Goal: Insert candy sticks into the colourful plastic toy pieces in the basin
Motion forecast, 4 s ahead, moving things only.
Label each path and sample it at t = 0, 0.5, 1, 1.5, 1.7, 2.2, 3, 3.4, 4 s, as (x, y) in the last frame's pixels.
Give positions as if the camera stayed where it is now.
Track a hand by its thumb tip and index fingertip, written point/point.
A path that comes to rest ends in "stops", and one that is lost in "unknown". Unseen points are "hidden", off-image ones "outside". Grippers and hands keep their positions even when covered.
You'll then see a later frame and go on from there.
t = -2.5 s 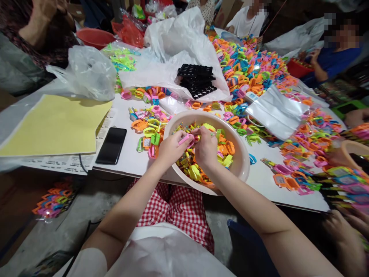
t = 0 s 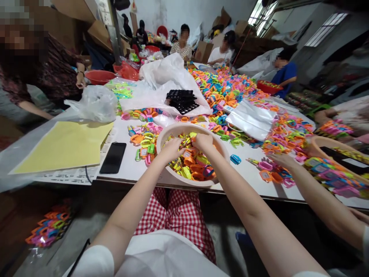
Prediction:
orange plastic toy piece: hidden (177, 138) (171, 136) (169, 135) (173, 135) (172, 136) (166, 136) (165, 136) (155, 128)
yellow wrapped candy stick: hidden hidden (184, 136) (179, 133) (182, 131) (180, 134) (174, 132) (174, 133) hidden
left hand: (185, 148)/(185, 140) (183, 143)/(179, 128) (176, 138)/(169, 125) (174, 134)/(168, 130) (178, 136)/(175, 131) (178, 139)/(173, 131) (172, 136)/(166, 131) (171, 135)/(165, 131) (161, 129)/(157, 122)
right hand: (193, 140)/(195, 141) (178, 134)/(184, 137) (184, 124)/(184, 132) (180, 128)/(180, 131) (182, 126)/(184, 129) (181, 128)/(182, 129) (174, 131)/(177, 131) (173, 132)/(176, 131) (172, 143)/(172, 141)

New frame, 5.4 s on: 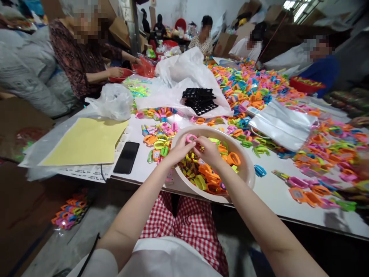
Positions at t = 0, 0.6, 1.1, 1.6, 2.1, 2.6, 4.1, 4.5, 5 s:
pink plastic toy piece: (191, 139) (190, 143) (190, 148) (191, 147) (188, 148) (187, 149) hidden hidden hidden
yellow-green plastic toy piece: hidden hidden hidden hidden hidden hidden (191, 139) (187, 142) (185, 146)
left hand: (195, 142)/(192, 134) (195, 146)/(191, 138) (198, 150)/(194, 146) (198, 151)/(194, 144) (197, 150)/(190, 150) (195, 149)/(189, 151) (193, 143)/(192, 136) (187, 139)/(193, 138) (188, 146)/(189, 145)
right hand: (193, 146)/(192, 147) (199, 146)/(204, 140) (201, 145)/(202, 143) (198, 139)/(202, 145) (197, 141)/(197, 143) (195, 143)/(195, 144) (205, 140)/(203, 138) (197, 146)/(195, 143) (198, 143)/(199, 141)

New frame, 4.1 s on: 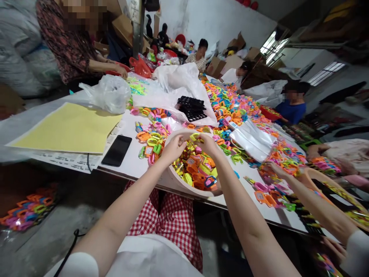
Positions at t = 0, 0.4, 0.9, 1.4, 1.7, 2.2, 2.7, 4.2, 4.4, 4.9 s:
yellow-green plastic toy piece: (184, 139) (181, 141) (178, 145) (182, 148) (183, 148) (183, 149) (183, 150) hidden hidden (159, 140)
left hand: (186, 143)/(185, 137) (182, 138)/(186, 138) (182, 144)/(182, 143) (185, 149)/(186, 147) (186, 150)/(186, 147) (187, 150)/(186, 149) (188, 151)/(187, 151) (167, 133)/(162, 126) (178, 142)/(173, 131) (186, 152)/(185, 145)
right hand: (195, 143)/(194, 140) (189, 145)/(188, 142) (191, 142)/(192, 141) (190, 139)/(190, 145) (190, 139)/(193, 145) (189, 139)/(194, 146) (191, 143)/(189, 147) (179, 173)/(176, 171) (185, 160)/(182, 158) (193, 155)/(197, 153)

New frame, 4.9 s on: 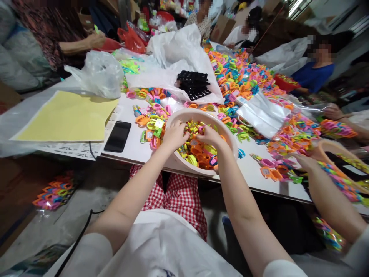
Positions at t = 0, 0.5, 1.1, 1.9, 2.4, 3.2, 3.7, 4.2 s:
orange plastic toy piece: (201, 130) (189, 133) (178, 124) (180, 127) (181, 123) (181, 131) stops
left hand: (187, 132)/(187, 126) (188, 137)/(193, 123) (179, 118)/(179, 120) (185, 128)/(188, 121) (186, 121)/(183, 113) (185, 133)/(185, 127) (185, 132)/(183, 130) (184, 130)/(181, 130)
right hand: (196, 136)/(200, 133) (186, 131)/(192, 127) (194, 122)/(195, 121) (192, 125)/(194, 122) (193, 123)/(194, 120) (193, 124)/(191, 125) (193, 125)/(189, 126) (191, 128)/(189, 126)

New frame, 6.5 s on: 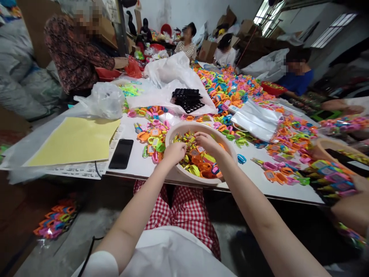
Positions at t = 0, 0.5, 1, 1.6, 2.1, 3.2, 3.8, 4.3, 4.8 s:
orange plastic toy piece: hidden hidden (191, 140) (176, 138) (183, 138) (189, 142) stops
left hand: (181, 150)/(184, 154) (193, 154)/(195, 154) (194, 144)/(191, 142) (182, 137)/(176, 140) (191, 140)/(182, 125) (189, 151)/(191, 139) (190, 152)/(184, 127) (191, 152)/(185, 128) (191, 152)/(187, 129)
right hand: (194, 138)/(191, 139) (202, 137)/(206, 140) (199, 135)/(200, 133) (192, 128)/(190, 130) (196, 126)/(192, 129) (191, 129)/(198, 136) (193, 133)/(190, 135) (193, 134)/(190, 136) (198, 130)/(193, 136)

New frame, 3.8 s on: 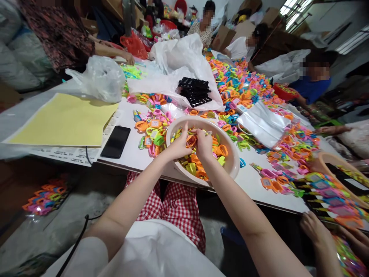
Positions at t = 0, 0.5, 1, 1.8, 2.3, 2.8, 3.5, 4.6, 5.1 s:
orange plastic toy piece: hidden hidden hidden hidden hidden hidden (188, 139) (180, 133) (182, 135)
left hand: (191, 150)/(187, 122) (191, 150)/(189, 123) (192, 150)/(190, 125) (169, 115)/(160, 106) (193, 142)/(192, 127) (192, 148)/(192, 140) (194, 142)/(191, 133) (182, 138)/(179, 128) (188, 136)/(187, 130)
right hand: (196, 130)/(193, 132) (196, 131)/(193, 133) (202, 127)/(196, 133) (181, 148)/(183, 150) (188, 136)/(186, 134) (212, 142)/(213, 141) (196, 138)/(193, 135) (200, 129)/(202, 131) (200, 127)/(201, 135)

